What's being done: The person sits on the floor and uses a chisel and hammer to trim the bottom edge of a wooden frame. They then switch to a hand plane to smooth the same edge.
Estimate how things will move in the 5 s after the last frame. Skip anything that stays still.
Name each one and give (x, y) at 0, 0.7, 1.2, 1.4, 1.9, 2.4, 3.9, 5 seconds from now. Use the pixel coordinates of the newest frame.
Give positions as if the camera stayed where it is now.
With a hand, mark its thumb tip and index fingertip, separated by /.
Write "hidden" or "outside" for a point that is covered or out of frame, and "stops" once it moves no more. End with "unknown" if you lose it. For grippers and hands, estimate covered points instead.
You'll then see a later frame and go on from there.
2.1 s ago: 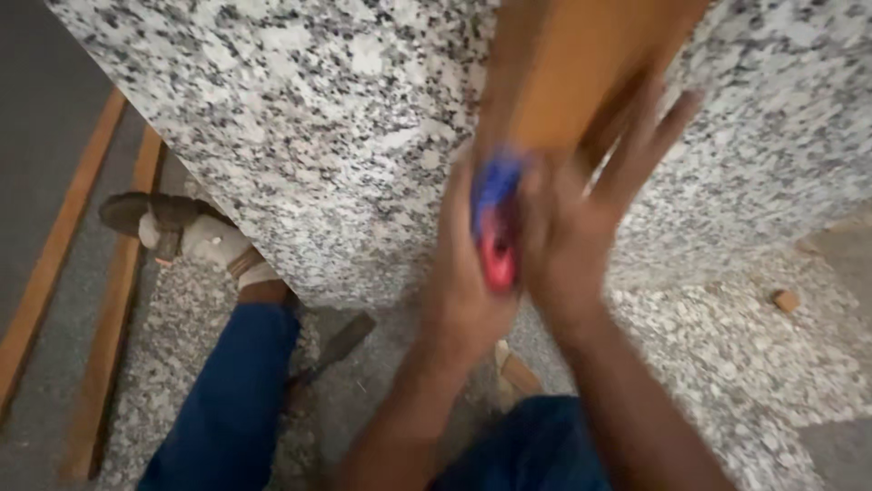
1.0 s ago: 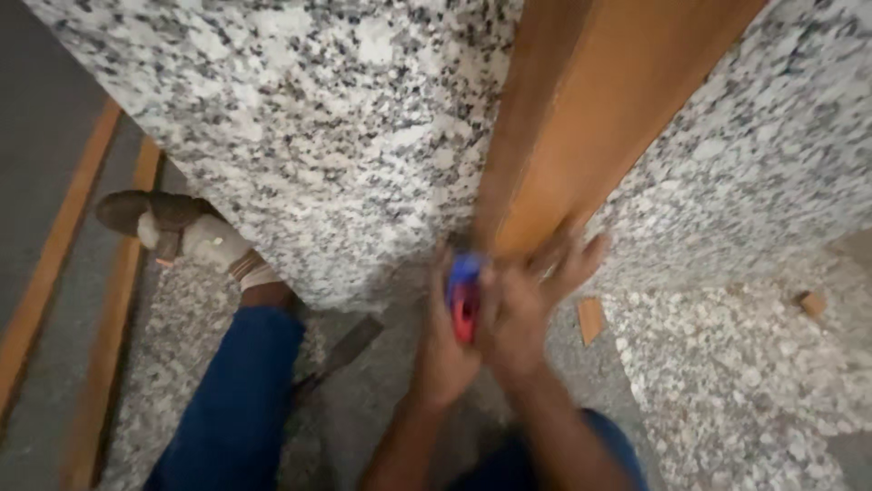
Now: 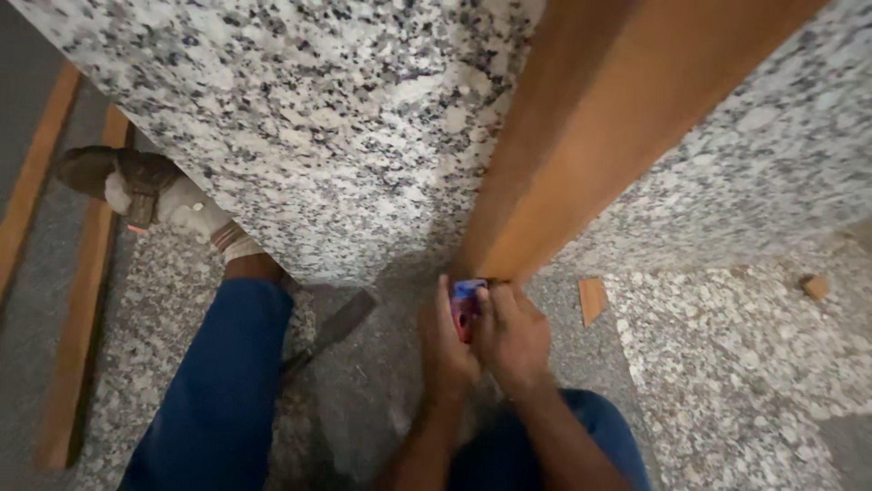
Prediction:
small blue and red hand plane: (467, 308) (480, 290) (486, 278) (488, 269) (483, 262) (530, 175) (612, 73) (455, 324)
left hand: (484, 309)/(440, 277) (470, 293)/(457, 264) (479, 284)/(462, 243) (484, 261)/(467, 214) (487, 243)/(466, 213) (519, 188)/(495, 102) (561, 150)/(530, 52) (459, 309)/(441, 296)
right hand: (481, 291)/(488, 299) (495, 284)/(503, 276) (505, 278)/(506, 275) (502, 255)/(505, 257) (490, 240)/(499, 245) (547, 190)/(547, 189) (698, 98)/(658, 130) (473, 336)/(453, 336)

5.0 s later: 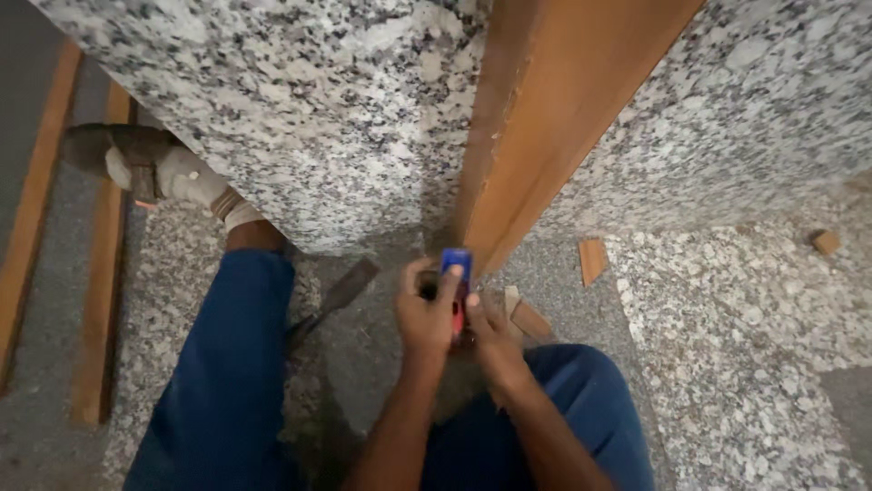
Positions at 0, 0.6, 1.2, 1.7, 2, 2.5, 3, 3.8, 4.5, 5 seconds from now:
small blue and red hand plane: (456, 288) (449, 279) (480, 264) (496, 264) (515, 224) outside (528, 132) hidden (528, 54) (478, 196)
left hand: (459, 273)/(441, 261) (467, 296)/(436, 273) (468, 264)/(455, 230) (484, 264)/(472, 232) (488, 259)/(477, 211) (653, 45)/outside (540, 155)/(505, 73) outside unknown
right hand: (474, 299)/(456, 301) (461, 302)/(490, 269) (458, 274)/(500, 243) (472, 277)/(509, 244) (494, 263)/(538, 223) (648, 88)/outside (491, 164)/(562, 66) unknown

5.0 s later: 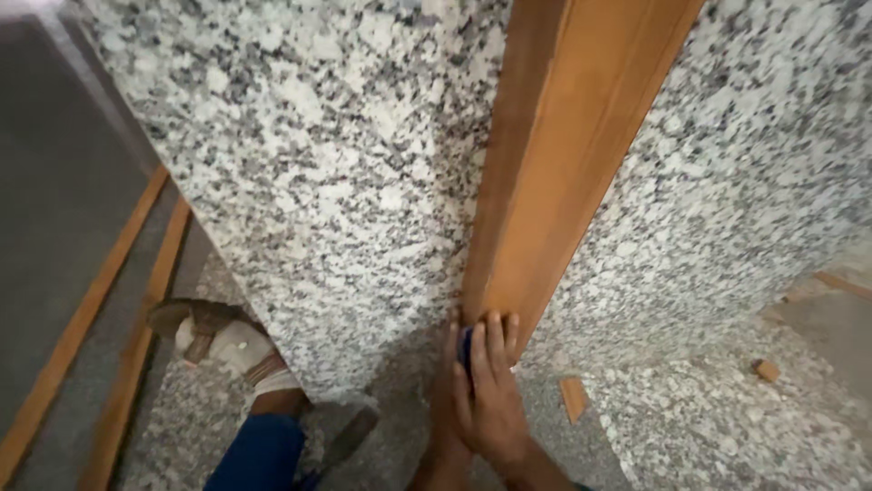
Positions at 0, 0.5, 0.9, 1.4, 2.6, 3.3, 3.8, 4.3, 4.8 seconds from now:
small blue and red hand plane: (469, 349) (470, 352) (470, 354) hidden hidden hidden (500, 301) (508, 266) (518, 220)
left hand: (504, 345)/(515, 308) (579, 152)/(581, 63) (485, 362)/(464, 324) (604, 131)/(571, 42) (484, 393)/(482, 360) (591, 179)/(578, 92) (510, 327)/(476, 281) (490, 385)/(471, 343) (534, 294)/(483, 240)
right hand: (453, 363)/(477, 316) (566, 139)/(621, 39) (461, 375)/(477, 332) (561, 84)/(557, 89) (458, 416)/(463, 380) (549, 177)/(565, 90) (486, 331)/(491, 294) (459, 397)/(472, 357) (489, 269)/(502, 224)

